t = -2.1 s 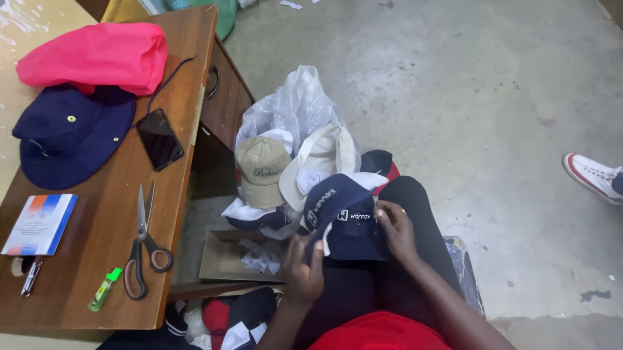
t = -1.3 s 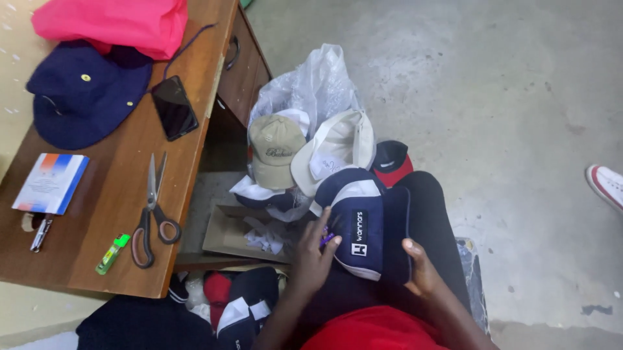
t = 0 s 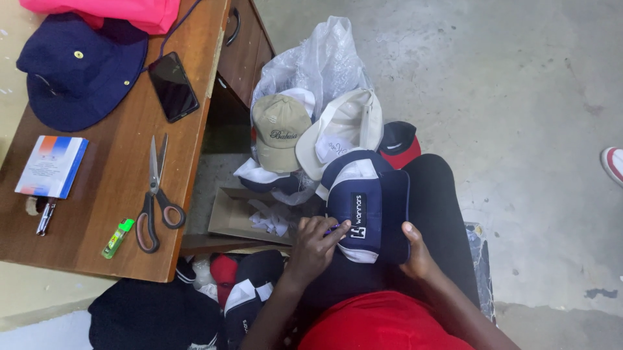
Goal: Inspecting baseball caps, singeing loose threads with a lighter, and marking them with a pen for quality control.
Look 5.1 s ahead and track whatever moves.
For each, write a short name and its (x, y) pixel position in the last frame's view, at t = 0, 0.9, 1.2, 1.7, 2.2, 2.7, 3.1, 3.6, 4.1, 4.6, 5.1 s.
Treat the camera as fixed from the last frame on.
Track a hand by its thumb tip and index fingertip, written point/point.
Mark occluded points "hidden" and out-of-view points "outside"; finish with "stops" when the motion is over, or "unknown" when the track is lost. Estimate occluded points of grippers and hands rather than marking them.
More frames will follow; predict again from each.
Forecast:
right hand: (408, 220)/(384, 217) (411, 220)/(385, 220) (410, 217)/(382, 217) (409, 219)/(384, 218) (408, 222)/(382, 218) (421, 230)/(384, 223) (399, 239)/(382, 222) (401, 254)/(378, 228) (401, 256)/(380, 227) (400, 254)/(381, 226) (406, 256)/(386, 230)

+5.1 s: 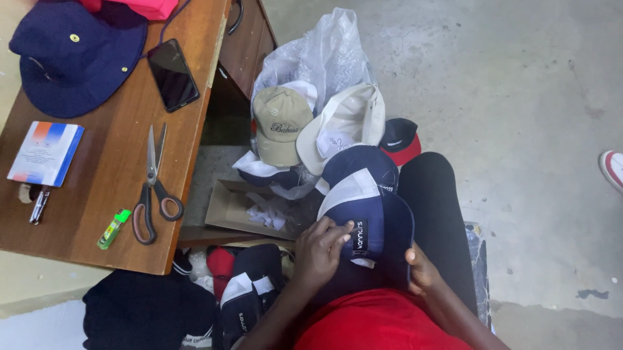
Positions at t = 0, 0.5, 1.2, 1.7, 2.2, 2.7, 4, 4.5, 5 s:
navy and white baseball cap: (363, 226) (365, 225) (367, 227) (368, 227) (368, 228) (367, 228) (378, 216) (383, 219) (383, 218)
right hand: (408, 256)/(387, 229) (410, 255)/(388, 233) (409, 267)/(385, 234) (410, 269)/(387, 236) (408, 267)/(382, 234) (404, 267)/(382, 228) (418, 249)/(392, 226) (428, 268)/(395, 230) (410, 278)/(397, 236)

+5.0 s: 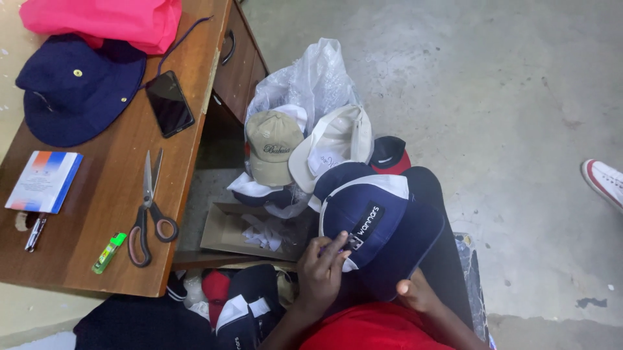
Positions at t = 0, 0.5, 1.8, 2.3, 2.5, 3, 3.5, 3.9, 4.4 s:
navy and white baseball cap: (375, 228) (369, 233) (365, 238) stops
left hand: (346, 251)/(343, 231) (344, 248)/(350, 220) (344, 252)/(346, 236) stops
right hand: (404, 287)/(390, 246) (390, 309)/(383, 256) (399, 269)/(375, 241) stops

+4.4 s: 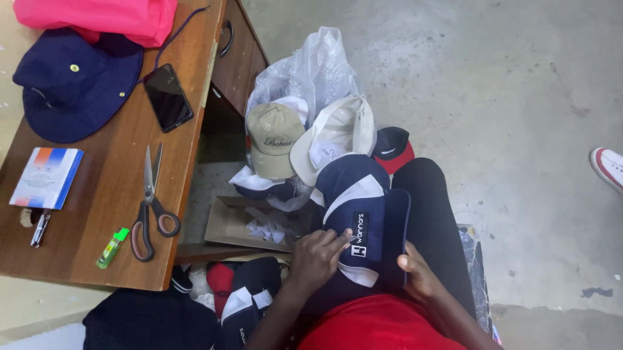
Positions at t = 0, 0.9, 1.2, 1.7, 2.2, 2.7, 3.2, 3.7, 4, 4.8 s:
navy and white baseball cap: (363, 231) (362, 231) (368, 231) (370, 226) (356, 233) (254, 302) (246, 307) stops
solid navy baseball cap with white logo: (346, 169) (346, 169) (346, 169) (346, 169) (346, 169) (346, 169) (361, 194) stops
small purple pen-like tool: hidden hidden (319, 239) (323, 239) (297, 224) (247, 277) (316, 214) hidden hidden hidden
left hand: (343, 243)/(348, 231) (343, 244)/(349, 231) (340, 246)/(340, 224) (336, 238)/(331, 215) (303, 222)/(307, 207) (246, 281)/(248, 287) (328, 215)/(324, 206) (357, 198)/(362, 184) (353, 197)/(357, 183) (352, 198)/(360, 188)
right hand: (400, 261)/(376, 234) (403, 255)/(379, 232) (421, 244)/(395, 237) (393, 304)/(378, 246) (379, 318)/(367, 277) (383, 246)/(380, 241) (370, 193)/(370, 184) (381, 196)/(381, 193) (373, 199)/(381, 182) (375, 199)/(375, 198)

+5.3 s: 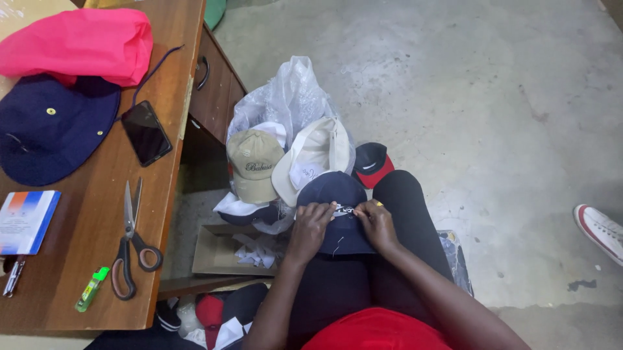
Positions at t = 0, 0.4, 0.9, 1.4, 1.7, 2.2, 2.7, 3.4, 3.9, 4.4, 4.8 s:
solid navy baseball cap with white logo: (338, 213) (331, 215) (329, 218) (324, 215) (291, 247) (307, 254) (321, 266) (325, 251) stops
small purple pen-like tool: hidden hidden (319, 227) (342, 253) (360, 275) (374, 296) (295, 252) (333, 266) hidden hidden hidden
left hand: (331, 215)/(337, 205) (333, 216)/(337, 205) (330, 231)/(329, 211) (332, 231)/(325, 224) (356, 264)/(350, 243) (377, 272)/(373, 260) (309, 241)/(307, 221) (337, 270)/(332, 251) (337, 273)/(336, 252) (343, 270)/(338, 249) (338, 270)/(333, 251)
right hand: (354, 213)/(354, 213) (352, 220)/(352, 222) (380, 197)/(382, 196) (406, 202)/(397, 201) (394, 247)/(355, 225) (396, 242)/(383, 267) (406, 261)/(386, 249) (397, 239)/(375, 228) (398, 238)/(371, 228) (381, 256)/(394, 236) (402, 240)/(374, 230)

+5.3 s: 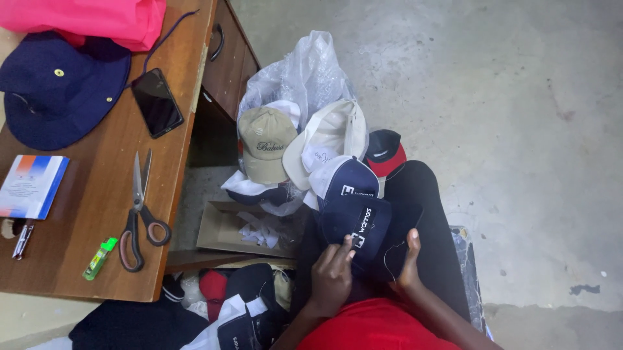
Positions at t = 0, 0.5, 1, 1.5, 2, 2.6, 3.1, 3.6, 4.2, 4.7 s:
small purple pen-like tool: hidden (335, 243) (334, 238) (334, 238) (335, 235) (335, 235) (334, 240) (338, 254) (331, 258) (334, 258)
left hand: (349, 254)/(349, 235) (342, 250)/(350, 235) (337, 250)/(351, 235) (335, 251)/(351, 234) (338, 247)/(352, 237) (343, 244)/(351, 239) (346, 246)/(352, 238) (342, 257)/(342, 236) (343, 261)/(344, 243) (358, 258)/(346, 233)
right hand: (419, 233)/(388, 220) (416, 233)/(409, 229) (416, 232)/(410, 229) (418, 231)/(411, 228) (418, 232)/(411, 229) (418, 227)/(393, 228) (415, 230)/(395, 230) (418, 232)/(409, 231) stops

